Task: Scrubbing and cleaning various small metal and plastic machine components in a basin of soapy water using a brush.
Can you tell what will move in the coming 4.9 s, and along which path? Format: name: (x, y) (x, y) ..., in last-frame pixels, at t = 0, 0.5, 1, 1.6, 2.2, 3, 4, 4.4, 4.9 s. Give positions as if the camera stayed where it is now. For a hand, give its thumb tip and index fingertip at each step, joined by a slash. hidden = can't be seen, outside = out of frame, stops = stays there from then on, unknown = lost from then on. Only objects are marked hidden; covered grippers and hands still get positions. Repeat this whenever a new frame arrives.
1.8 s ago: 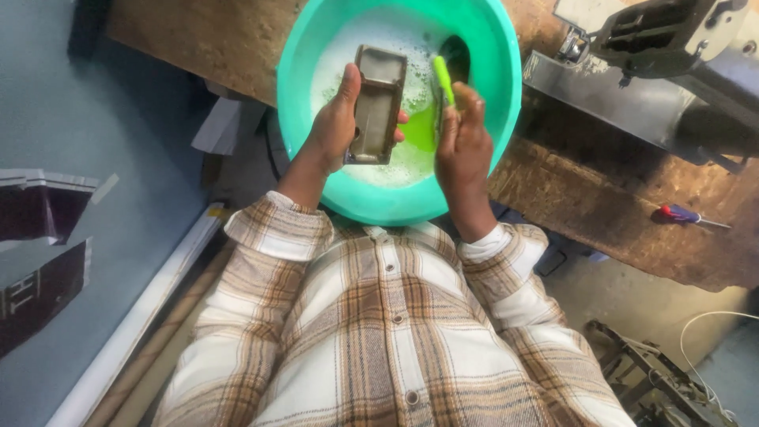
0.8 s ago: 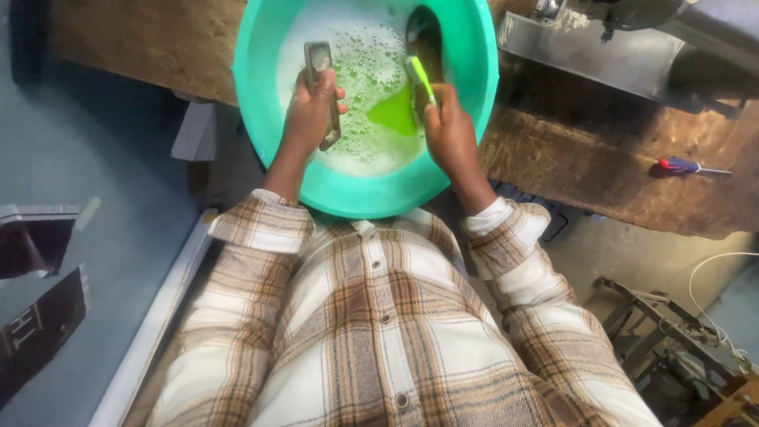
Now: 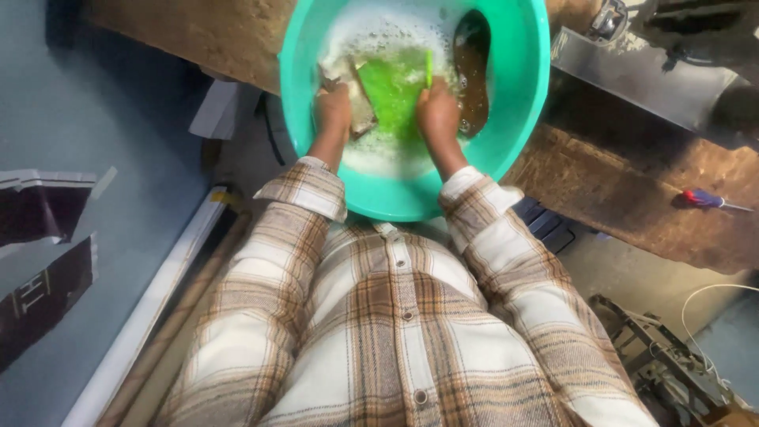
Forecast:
beige metal cover with two compartments: (351, 97) (361, 89) (353, 90) (351, 79) (360, 81) (348, 88) (375, 101) (389, 100) (366, 85)
metal cover with dark gray interior: hidden hidden hidden hidden hidden (417, 81) (413, 65) (419, 69) (438, 60)
green toothbrush: (428, 81) (435, 81) (419, 110) (391, 142) stops
left hand: (342, 83)/(338, 86) (352, 96)/(343, 89) (345, 93)/(332, 88) (341, 81)/(323, 81) (350, 81)/(331, 84) (334, 91)/(322, 74) (361, 98)/(360, 103) (380, 101)/(370, 100) (355, 87)/(347, 88)
right hand: (422, 91)/(426, 85) (429, 92)/(435, 89) (417, 118)/(425, 115) (394, 61)/(381, 13) (398, 79)/(414, 28) (431, 65)/(420, 65) (416, 74)/(425, 67) (421, 84)/(431, 85) (424, 78)/(433, 76)

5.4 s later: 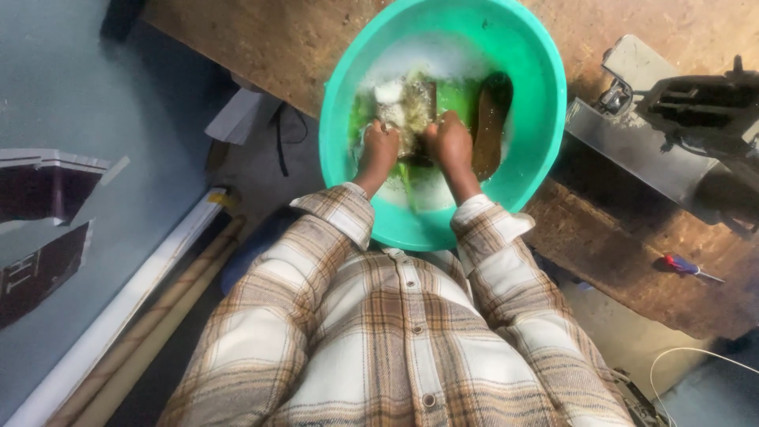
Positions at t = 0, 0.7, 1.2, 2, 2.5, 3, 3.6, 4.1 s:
beige metal cover with two compartments: (393, 116) (421, 101) (439, 126) (443, 113) (422, 117) (426, 103) (436, 69) (418, 102)
metal cover with dark gray interior: (421, 113) (439, 119) (459, 151) (491, 163) (466, 152) (532, 163) outside (523, 102)
left hand: (391, 130)/(380, 122) (446, 131)/(418, 99) (453, 132)/(446, 85) (456, 144)/(433, 95) (434, 121)/(402, 98) unknown
right hand: (431, 127)/(440, 128) (434, 126)/(442, 122) (447, 163)/(450, 99) (471, 164)/(511, 106) (456, 143)/(482, 93) unknown

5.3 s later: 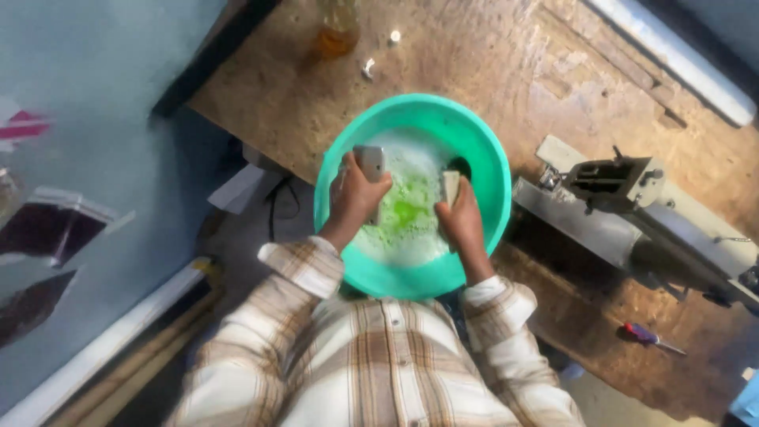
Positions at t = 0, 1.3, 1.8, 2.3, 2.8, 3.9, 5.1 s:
beige metal cover with two compartments: (371, 173) (266, 106) (265, 94) (254, 92) stops
metal cover with dark gray interior: (449, 199) (322, 98) (297, 96) stops
left hand: (388, 169)/(356, 150) (245, 75)/(245, 85) (247, 69)/(243, 71) (379, 173)/(365, 149) (360, 167)/(359, 160) (382, 178)/(391, 172) (393, 171)/(406, 171)
right hand: (435, 197)/(457, 167) (327, 94)/(329, 83) (297, 85)/(300, 84) (413, 174)/(440, 157) (387, 172)/(385, 158) (398, 172)/(391, 166) (399, 181)/(398, 174)

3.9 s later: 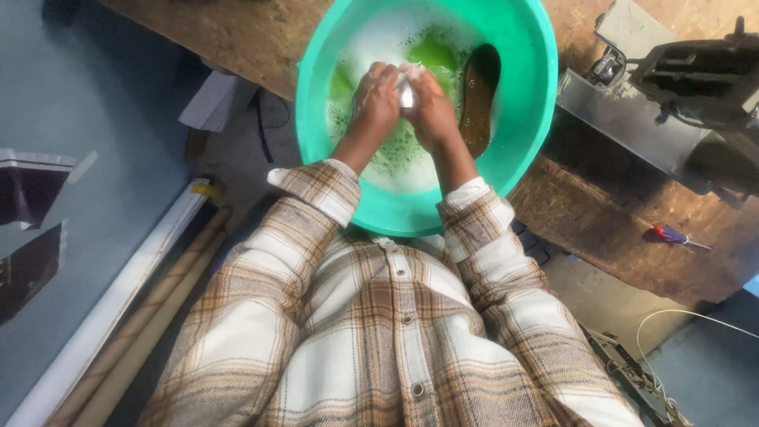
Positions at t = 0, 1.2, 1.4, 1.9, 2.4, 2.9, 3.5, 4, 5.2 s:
brown wooden scrub brush: (478, 98) (478, 98) (478, 98) (466, 75) (416, 90) (444, 87) (420, 102) (428, 97) (431, 84)
small silver metal plate: (406, 90) (401, 105) (399, 108) (384, 76) (402, 81) (417, 103) hidden hidden (396, 84)
left hand: (387, 88)/(398, 78) (403, 83)/(419, 79) (402, 95)/(414, 76) (373, 48)/(392, 46) (408, 55)/(428, 51) (419, 72)/(428, 67) (417, 70)/(416, 73) (416, 60)/(425, 55) (402, 59)/(404, 50)
right hand: (408, 81)/(399, 71) (410, 95)/(408, 84) (409, 98)/(417, 82) (441, 95)/(478, 68) (405, 97)/(429, 64) (430, 89)/(453, 59) (409, 108)/(430, 85) (418, 102)/(437, 83) (414, 102)/(452, 57)

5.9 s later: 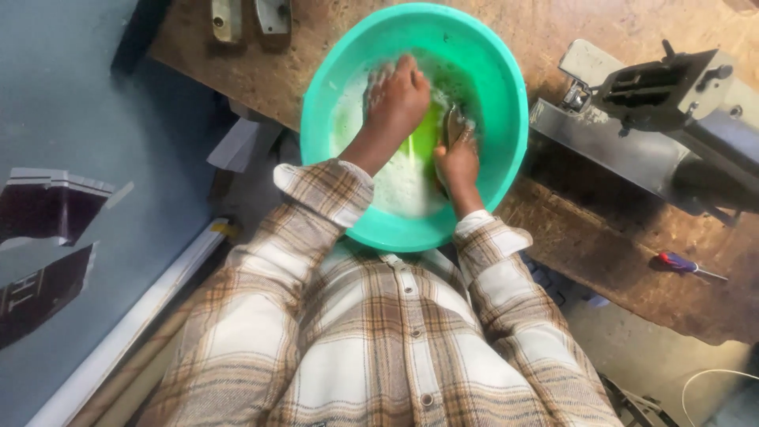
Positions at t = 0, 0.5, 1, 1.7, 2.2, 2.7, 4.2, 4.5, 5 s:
green toothbrush: (408, 159) (408, 159) (408, 159) (408, 159) (408, 159) (408, 159) (424, 149) (430, 140) (435, 165)
brown wooden scrub brush: (453, 142) (463, 155) (457, 151) (436, 111) (434, 92) (456, 100) (440, 125) stops
small shiny curved metal part: hidden hidden hidden outside outside hidden (363, 108) (376, 112) (388, 112)
left hand: (417, 75)/(414, 75) (424, 122)/(418, 98) (414, 103)/(405, 88) (300, 21)/outside (347, 18)/outside (367, 9)/outside (358, 98)/(367, 93) (378, 104)/(380, 99) (387, 101)/(394, 98)
right hand: (441, 148)/(460, 112) (441, 147)/(466, 113) (438, 146)/(474, 123) (446, 144)/(484, 126) (444, 144)/(482, 125) (447, 148)/(485, 130) (413, 148)/(418, 142) (424, 142)/(424, 138) (427, 156)/(432, 154)

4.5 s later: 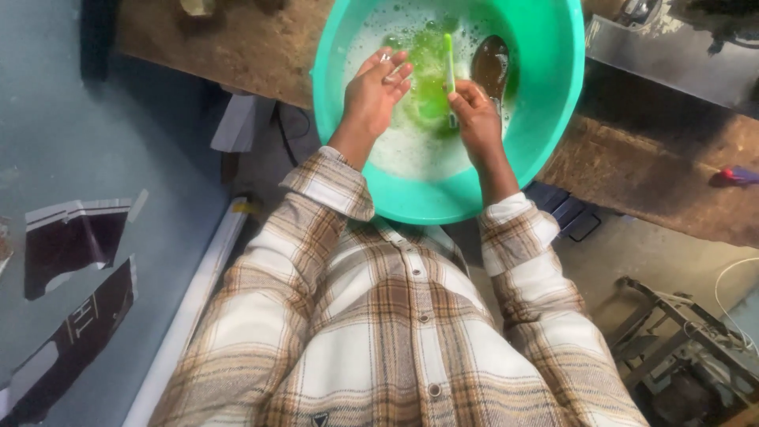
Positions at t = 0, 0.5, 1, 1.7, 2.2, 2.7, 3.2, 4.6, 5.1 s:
green toothbrush: (451, 85) (463, 118) (459, 113) (428, 103) (411, 97) (411, 107) (444, 80) (407, 115) (436, 105)
small shiny curved metal part: (388, 69) (407, 71) (422, 74) (419, 51) (393, 68) (400, 75) stops
left hand: (389, 59)/(389, 50) (402, 56)/(411, 51) (420, 64)/(426, 58) (414, 46)/(421, 44) (383, 66)/(384, 52) (399, 77)/(399, 72) (400, 74)/(406, 68) (383, 53)/(396, 63) (374, 49)/(397, 63)
right hand: (450, 96)/(449, 90) (461, 118)/(467, 114) (458, 117)/(455, 101) (435, 117)/(433, 123) (416, 108)/(415, 114) (417, 109)/(421, 111) (446, 88)/(448, 93) (413, 128)/(410, 103) (439, 126)/(437, 98)

